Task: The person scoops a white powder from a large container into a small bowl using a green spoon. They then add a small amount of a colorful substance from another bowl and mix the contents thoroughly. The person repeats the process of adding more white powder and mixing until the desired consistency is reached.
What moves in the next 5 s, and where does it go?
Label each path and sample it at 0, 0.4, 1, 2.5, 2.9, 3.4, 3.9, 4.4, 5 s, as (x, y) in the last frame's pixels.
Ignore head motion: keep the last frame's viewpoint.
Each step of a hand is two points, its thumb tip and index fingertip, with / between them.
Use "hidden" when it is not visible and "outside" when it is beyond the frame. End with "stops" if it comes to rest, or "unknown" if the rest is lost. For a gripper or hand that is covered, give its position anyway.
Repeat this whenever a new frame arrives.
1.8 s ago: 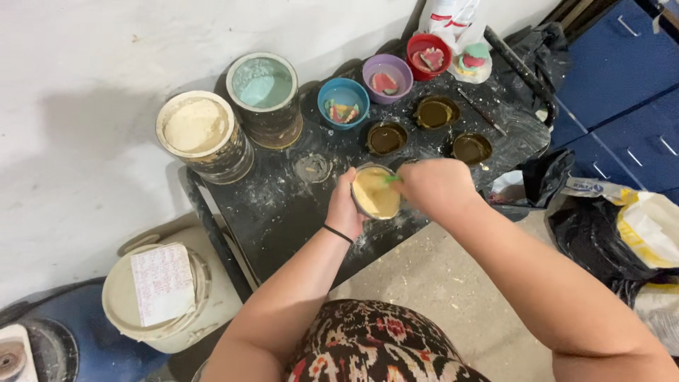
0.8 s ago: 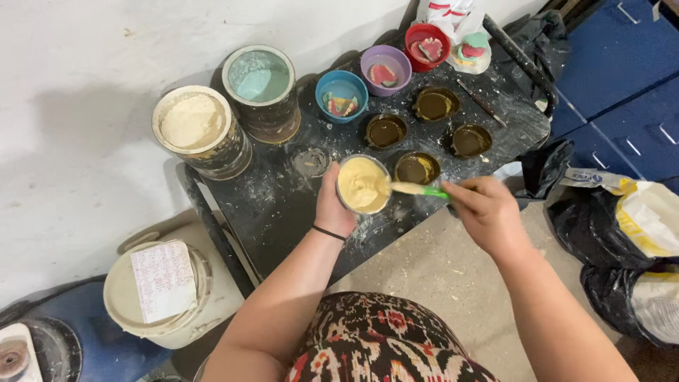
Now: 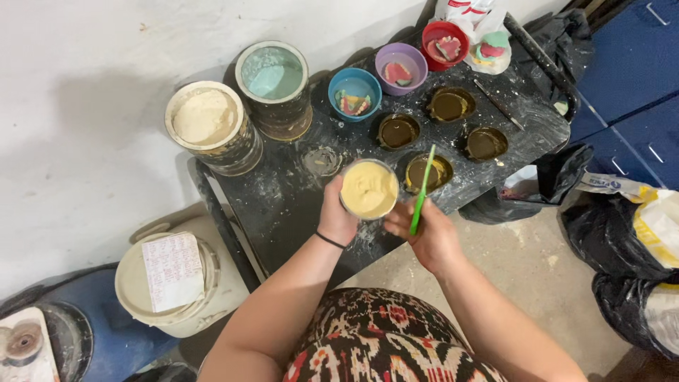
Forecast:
small grey mixing bowl: (369, 190) (349, 196) (356, 194) (366, 191) stops
green plastic spatula: (423, 191) (479, 146) (475, 157) (426, 184) (431, 206) (418, 195) (396, 209) (357, 198) (368, 195)
large canister of cream-white powder: (214, 129) (214, 129) (214, 129) (214, 129) (214, 128) (260, 190) (309, 206) (324, 201) (326, 200)
left hand: (340, 170)/(353, 159) (324, 186)/(334, 169) (332, 180)/(343, 169) (343, 205)/(334, 181) (218, 153)/(200, 147) (241, 217)/(220, 208) (295, 251)/(277, 233) (312, 246)/(296, 225) (315, 244)/(300, 224)
right hand: (428, 199)/(412, 212) (458, 161)/(470, 161) (461, 177)/(461, 180) (416, 202)/(409, 194) (422, 230)/(409, 228) (414, 223)/(410, 215) (418, 218)/(427, 208) (373, 195)/(369, 191) (398, 188)/(392, 188)

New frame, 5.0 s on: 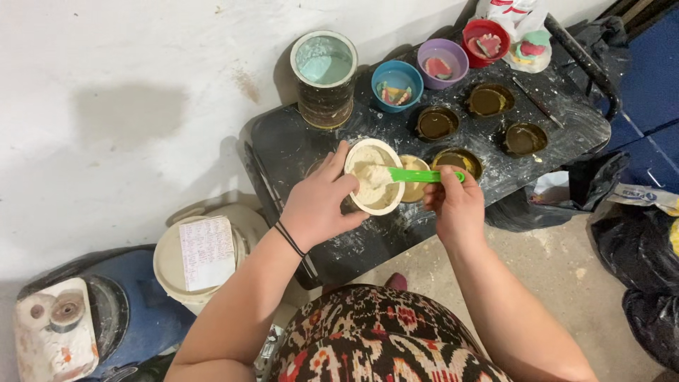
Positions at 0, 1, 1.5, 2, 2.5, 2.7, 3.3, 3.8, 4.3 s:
small grey mixing bowl: (411, 179) (411, 179) (406, 179) (425, 164) (427, 171) (429, 182) (423, 179) (418, 183) (425, 188)
green plastic spatula: (414, 175) (451, 180) (433, 169) (467, 155) (483, 173) (461, 173) (450, 174) (462, 174) (462, 169)
large canister of cream-white powder: (373, 177) (275, 114) stops
left hand: (364, 215)/(352, 195) (300, 131)/(266, 113) (390, 179)/(383, 169) (412, 162)/(403, 152) (399, 152)/(419, 151) (409, 155)/(428, 158) (404, 155)/(420, 159) (396, 155)/(417, 164) (405, 160)/(423, 165)
right hand: (445, 168)/(439, 169) (460, 183)/(469, 175) (436, 173)/(432, 171) (479, 150)/(460, 148) (476, 179)/(467, 171) (455, 177)/(445, 171) (443, 179)/(437, 174) (457, 180)/(448, 174) (455, 172)/(450, 169)

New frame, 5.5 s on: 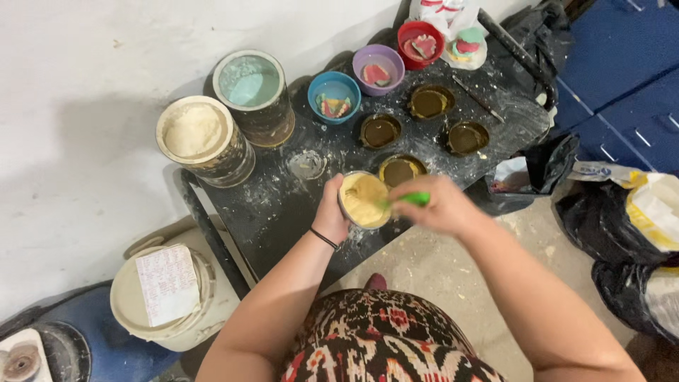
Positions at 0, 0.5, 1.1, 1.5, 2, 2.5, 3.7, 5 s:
small grey mixing bowl: (365, 201) (373, 202) (377, 194) (392, 191) (396, 185) (382, 170) (404, 173) (400, 164)
green plastic spatula: (400, 199) (414, 190) (414, 200) (425, 179) (423, 182) (417, 161) (415, 171) (422, 160)
left hand: (342, 176)/(360, 179) (350, 174)/(368, 180) (352, 170)/(371, 177) (371, 165)/(388, 172) (377, 158)/(386, 168) (362, 140)/(380, 150) (380, 158)/(383, 150) (372, 141)/(388, 147)
right hand: (392, 208)/(386, 203) (407, 198)/(403, 189) (407, 207)/(401, 201) (418, 184)/(413, 176) (414, 191)/(408, 185) (420, 165)/(416, 160) (419, 167)/(433, 171) (436, 164)/(430, 159)

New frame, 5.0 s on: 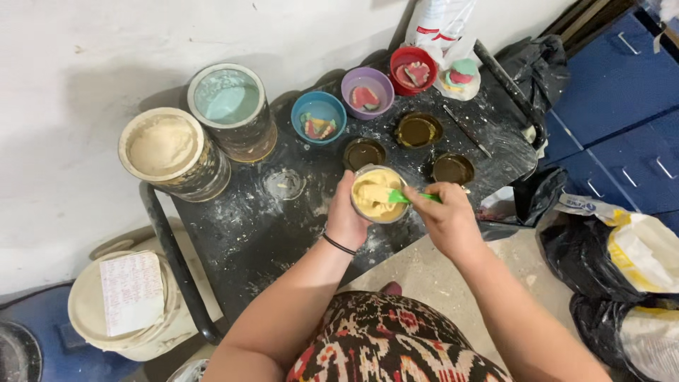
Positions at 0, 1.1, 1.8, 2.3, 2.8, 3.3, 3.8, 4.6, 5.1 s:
small grey mixing bowl: (380, 195) (387, 208) (370, 190) (373, 195) (368, 186) (333, 186) (373, 192) (368, 180) (330, 177)
green plastic spatula: (401, 196) (386, 175) (391, 209) (398, 198) (396, 205) (404, 207) (388, 187) (398, 204) (403, 206)
left hand: (351, 170)/(370, 175) (371, 178)/(379, 179) (351, 176)/(345, 161) (355, 178)/(361, 165) (339, 170)/(353, 164) (297, 179)/(319, 175) (356, 174)/(360, 161) (336, 167)/(350, 158) (294, 170)/(314, 163)
right hand: (415, 202)/(409, 196) (403, 160)/(389, 159) (398, 210)/(406, 211) (411, 201)/(413, 199) (403, 214)/(402, 216) (422, 217)/(415, 207) (408, 196)/(400, 187) (407, 217)/(402, 207) (416, 217)/(414, 208)

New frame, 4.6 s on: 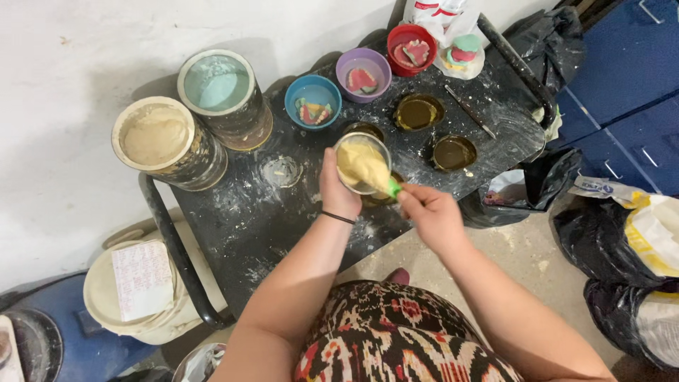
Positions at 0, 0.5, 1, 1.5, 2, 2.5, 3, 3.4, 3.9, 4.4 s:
small grey mixing bowl: (363, 163) (325, 162) (363, 172) (368, 168) (363, 168) (312, 160) (325, 170) (330, 171) (373, 171) (365, 173)
green plastic spatula: (392, 187) (400, 190) (381, 173) (381, 173) (374, 197) (403, 186) (395, 190) (410, 183) (395, 173) (403, 187)
left hand: (329, 151)/(345, 142) (287, 156)/(309, 148) (339, 149)/(348, 140) (351, 152)/(356, 135) (344, 155)/(352, 135) (268, 155)/(291, 137) (291, 157)/(306, 143) (300, 155)/(313, 138) (348, 147)/(362, 146) (346, 145)/(356, 146)
right hand: (400, 199)/(396, 190) (414, 200)/(411, 191) (397, 184)/(393, 172) (399, 176)/(389, 173) (376, 207)/(375, 197) (414, 193)/(408, 182) (416, 197)/(401, 189) (432, 191)/(419, 183) (412, 186)/(402, 171) (422, 196)/(416, 193)

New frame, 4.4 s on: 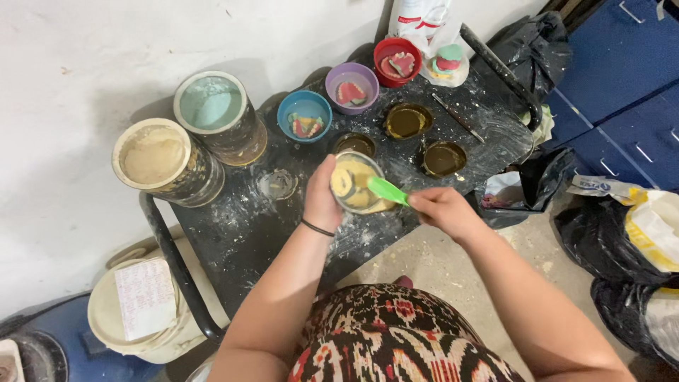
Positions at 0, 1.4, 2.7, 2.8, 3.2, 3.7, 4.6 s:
small grey mixing bowl: (355, 183) (368, 175) (368, 170) (367, 167) (370, 163) (351, 157) (315, 178)
green plastic spatula: (394, 194) (381, 171) (379, 160) (369, 182) (399, 150) (368, 197) (390, 194)
left hand: (336, 157)/(346, 156) (351, 172)/(357, 130) (363, 161)/(361, 138) (364, 158)/(363, 136) (371, 156)/(365, 130) (315, 152)/(336, 132) (285, 165)/(299, 152)
right hand: (412, 202)/(407, 199) (416, 191)/(402, 175) (417, 186)/(398, 164) (403, 207)/(389, 184) (427, 166)/(418, 141) (382, 213)/(371, 209) (406, 203)/(393, 192)

